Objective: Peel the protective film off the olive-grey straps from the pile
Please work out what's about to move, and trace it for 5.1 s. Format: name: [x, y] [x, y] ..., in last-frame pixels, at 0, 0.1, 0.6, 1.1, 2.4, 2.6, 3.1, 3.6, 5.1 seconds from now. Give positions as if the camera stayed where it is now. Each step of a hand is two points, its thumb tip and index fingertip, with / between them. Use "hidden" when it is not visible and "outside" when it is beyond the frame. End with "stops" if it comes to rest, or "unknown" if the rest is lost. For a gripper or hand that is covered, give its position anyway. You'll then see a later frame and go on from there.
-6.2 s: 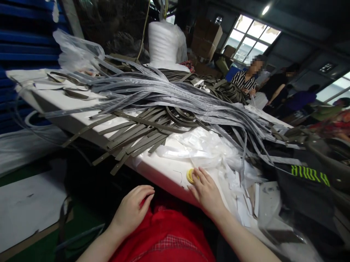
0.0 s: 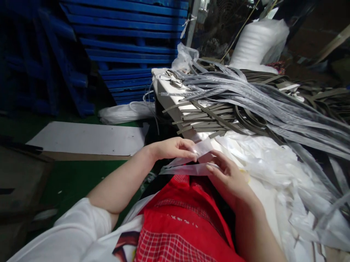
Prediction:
clear plastic film sleeves: [191, 167] [194, 166] [193, 157] [199, 163] [192, 160] [194, 159] [200, 159] [200, 162] [199, 169]
left hand: [200, 162]/[198, 167] [200, 169]/[199, 172] [188, 163]/[188, 168] [193, 168]/[193, 173] [185, 144]/[183, 147] [189, 150]/[196, 153] [202, 160]/[205, 160] [204, 164]/[205, 165] [200, 173]/[203, 182]
right hand: [206, 166]/[204, 152] [205, 170]/[202, 154] [218, 163]/[214, 160] [204, 156]/[203, 161] [198, 162]/[198, 166] [198, 161]/[197, 164] [206, 161]/[205, 162] [207, 161]/[208, 167] [197, 158]/[204, 163]

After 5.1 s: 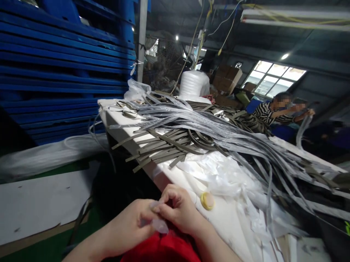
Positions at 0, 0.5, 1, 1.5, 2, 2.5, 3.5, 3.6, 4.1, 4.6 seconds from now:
clear plastic film sleeves: [159, 222] [151, 203] [148, 201] [160, 209] [155, 217] [156, 253] [148, 252] [151, 252] [145, 248] [143, 237]
pair of olive-grey straps: hidden hidden [177, 145] [165, 173] [172, 169] [187, 172] [181, 185] [179, 184] [174, 176] [174, 170]
left hand: [160, 227]/[165, 241] [154, 212]/[159, 220] [146, 210]/[155, 212] [151, 209]/[166, 211] [151, 229]/[164, 241] outside [139, 257]/outside [142, 255]/outside outside [154, 244]/[152, 259]
right hand: [154, 207]/[163, 212] [179, 150]/[180, 151] [186, 139]/[187, 140] [186, 191]/[191, 189] [186, 173]/[186, 189] [189, 156]/[187, 166] [172, 197]/[168, 197] [169, 201]/[164, 200] [164, 190]/[161, 192] [168, 184]/[158, 191]

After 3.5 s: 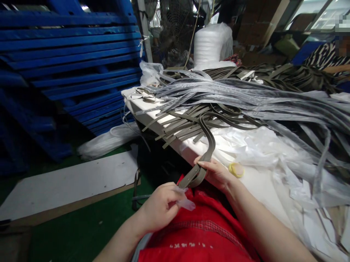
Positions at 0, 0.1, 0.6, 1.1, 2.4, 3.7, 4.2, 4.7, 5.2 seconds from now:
clear plastic film sleeves: [185, 201] [187, 201] [182, 198] [179, 191] [174, 193] [175, 195] [176, 192] [170, 191] [174, 193]
pair of olive-grey straps: [207, 154] [204, 153] [199, 146] [198, 141] [205, 147] [208, 147] [199, 151] [211, 143] [201, 145]
left hand: [179, 203]/[187, 211] [180, 202]/[186, 211] [186, 207]/[188, 218] [188, 196]/[189, 205] [168, 200]/[178, 206] [169, 204]/[181, 209] [174, 200]/[180, 207] [175, 191]/[174, 200] [182, 192]/[178, 202]
right hand: [199, 164]/[195, 164] [196, 166]/[192, 166] [191, 158]/[189, 161] [193, 154]/[185, 160] [196, 159]/[191, 158] [199, 158]/[195, 157] [187, 166]/[183, 167] [225, 148]/[201, 161] [212, 153]/[189, 165]

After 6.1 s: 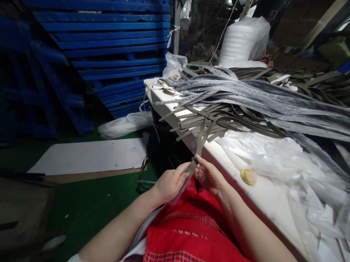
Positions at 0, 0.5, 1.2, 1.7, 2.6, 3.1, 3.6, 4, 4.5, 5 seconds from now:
clear plastic film sleeves: [179, 189] [183, 193] [179, 179] [177, 175] [179, 173] [182, 174] [189, 174] [198, 165] [194, 165] [202, 166]
pair of olive-grey straps: [201, 144] [210, 146] [223, 139] [223, 145] [220, 146] [220, 148] [213, 148] [222, 149] [224, 146] [220, 152]
left hand: [187, 174]/[191, 167] [192, 172]/[189, 189] [180, 170]/[177, 184] [180, 171]/[181, 180] [183, 163]/[179, 177] [185, 166]/[182, 179] [195, 155]/[192, 171] [204, 151]/[202, 170] [198, 154]/[196, 169] [210, 153]/[204, 169]
right hand: [196, 157]/[191, 160] [197, 161]/[198, 170] [218, 133]/[207, 135] [212, 141]/[204, 143] [214, 138]/[198, 143] [211, 143]/[198, 150] [198, 146]/[182, 154] [227, 127]/[216, 131] [238, 125]/[225, 131] [227, 133]/[217, 136]

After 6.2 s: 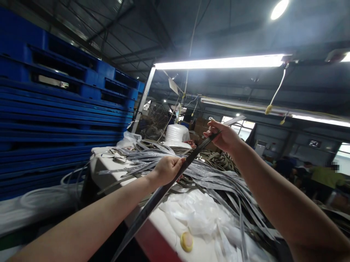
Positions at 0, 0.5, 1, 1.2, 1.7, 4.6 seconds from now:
clear plastic film sleeves: [147, 211] [147, 207] [152, 208] [151, 208] [161, 204] [184, 165]
pair of olive-grey straps: [178, 172] [177, 166] [174, 172] [174, 176] [178, 179] [184, 165]
left hand: [187, 158]/[181, 174] [192, 143]/[189, 158] [193, 131]/[192, 148] [194, 139]/[191, 154] [204, 138]/[203, 152] [161, 186]/[162, 180]
right hand: [209, 120]/[209, 126] [194, 120]/[189, 135] [188, 122]/[173, 137] [197, 117]/[185, 129] [209, 119]/[195, 129] [211, 184]/[212, 183]

